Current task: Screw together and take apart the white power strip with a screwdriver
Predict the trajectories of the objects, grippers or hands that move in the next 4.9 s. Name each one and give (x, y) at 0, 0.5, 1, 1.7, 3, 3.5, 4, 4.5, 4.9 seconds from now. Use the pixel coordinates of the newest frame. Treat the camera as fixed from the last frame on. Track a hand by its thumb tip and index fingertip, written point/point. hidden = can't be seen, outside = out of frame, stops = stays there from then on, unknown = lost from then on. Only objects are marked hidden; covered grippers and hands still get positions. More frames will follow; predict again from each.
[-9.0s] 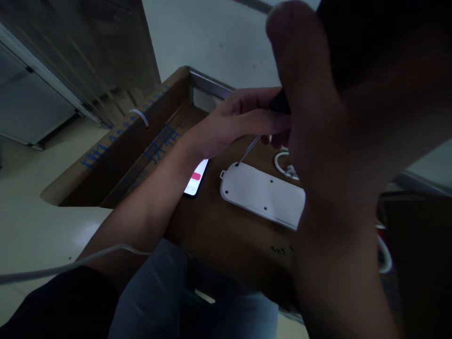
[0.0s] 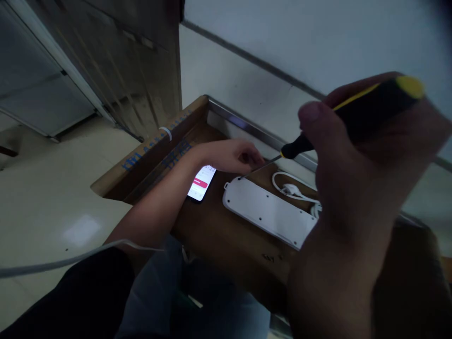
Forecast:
black and yellow screwdriver: (339, 124) (334, 120) (335, 147) (322, 149) (323, 141) (315, 133) (310, 134) (304, 128) (289, 125)
left hand: (247, 175)/(263, 171) (244, 171)/(249, 174) (229, 196)/(241, 177) (222, 195)/(235, 180) (226, 191)/(234, 177) (238, 153)/(238, 154) (236, 161)/(235, 160) (248, 172)/(246, 171) (246, 174)/(239, 168)
right hand: (306, 107)/(318, 113) (319, 133)/(330, 94) (296, 137)/(298, 141) (262, 161)/(258, 166) (262, 162)/(256, 166) (259, 162)/(253, 169) (259, 163)/(251, 169) unknown

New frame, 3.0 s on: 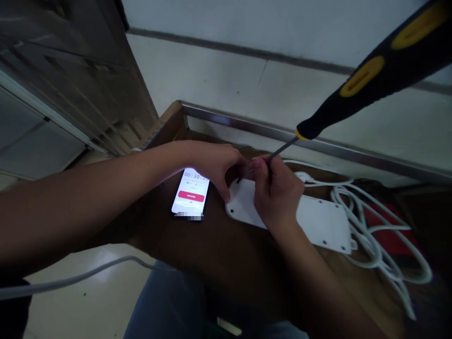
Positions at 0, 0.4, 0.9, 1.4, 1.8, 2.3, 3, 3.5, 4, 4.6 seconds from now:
black and yellow screwdriver: (325, 117) (312, 110) (306, 113) (295, 108) (276, 109) (295, 106) (294, 110) (295, 110) (287, 111) (286, 114)
left hand: (227, 202)/(232, 183) (230, 155)/(231, 156) (230, 164)/(229, 162) (245, 175)/(243, 174) (243, 177)/(234, 172) (251, 182)/(241, 177) (230, 199)/(229, 183) (230, 198)/(228, 184) (240, 186)/(233, 181) (245, 185)/(233, 175)

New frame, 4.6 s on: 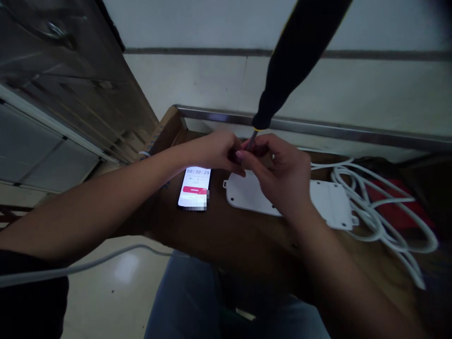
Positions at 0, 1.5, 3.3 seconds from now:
black and yellow screwdriver: (268, 104) (251, 114) (240, 121)
left hand: (242, 175)/(230, 167) (231, 156)/(239, 160) unknown
right hand: (240, 154)/(243, 151) (234, 174)/(234, 174) (230, 186)/(240, 177)

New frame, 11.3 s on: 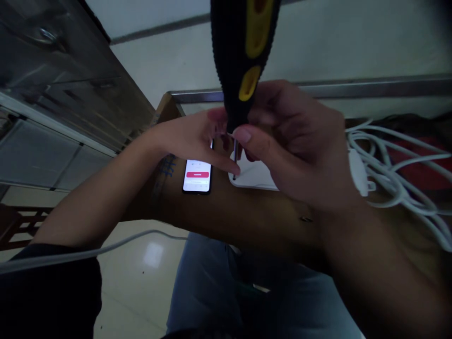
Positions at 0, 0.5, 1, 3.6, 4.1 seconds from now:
black and yellow screwdriver: (239, 102) (251, 107) (234, 105) (306, 88) outside
left hand: (244, 169)/(246, 153) (260, 166)/(227, 151) (237, 164)/(238, 155) (236, 188)/(254, 149) (235, 183)/(249, 149)
right hand: (239, 147)/(227, 102) (232, 152)/(236, 116) (242, 142)/(222, 106) (279, 93)/(272, 110) (395, 9)/(345, 57)

